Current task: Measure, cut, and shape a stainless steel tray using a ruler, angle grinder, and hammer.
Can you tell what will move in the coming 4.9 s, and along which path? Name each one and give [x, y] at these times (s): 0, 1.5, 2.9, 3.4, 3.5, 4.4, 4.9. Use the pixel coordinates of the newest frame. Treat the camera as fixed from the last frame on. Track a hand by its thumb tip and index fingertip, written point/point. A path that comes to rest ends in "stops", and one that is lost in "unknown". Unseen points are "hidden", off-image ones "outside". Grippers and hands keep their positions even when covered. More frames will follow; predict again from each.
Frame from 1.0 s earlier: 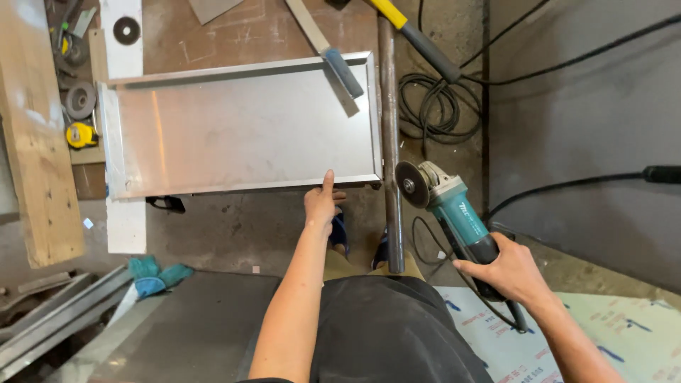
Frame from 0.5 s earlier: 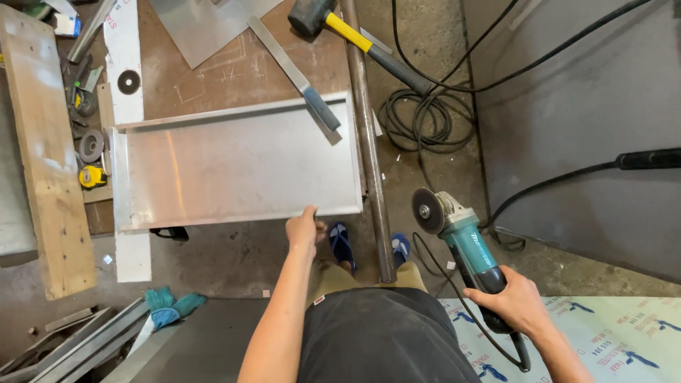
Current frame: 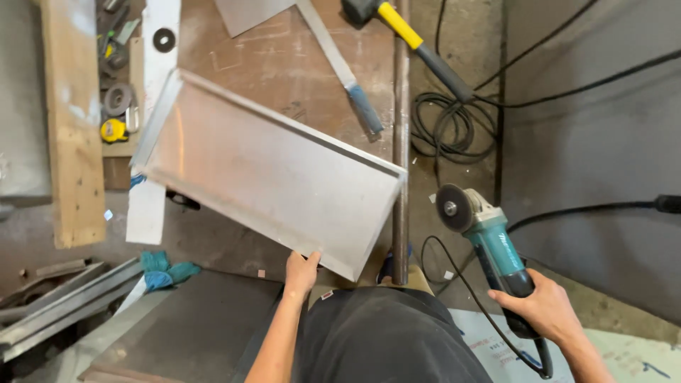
stainless steel tray: [272, 174] [221, 149] stops
teal angle grinder: [493, 249] [388, 199] [382, 199] [385, 196] [387, 198] stops
left hand: [316, 250]/[313, 251] [393, 212]/[417, 218] [385, 211]/[408, 215] [389, 209]/[413, 212] [391, 211]/[416, 212] stops
right hand: [493, 293]/[515, 283] [419, 246]/[437, 217] [412, 242]/[430, 213] [415, 241]/[433, 210] [417, 242]/[436, 211] [424, 244]/[438, 208] [424, 243]/[436, 206]

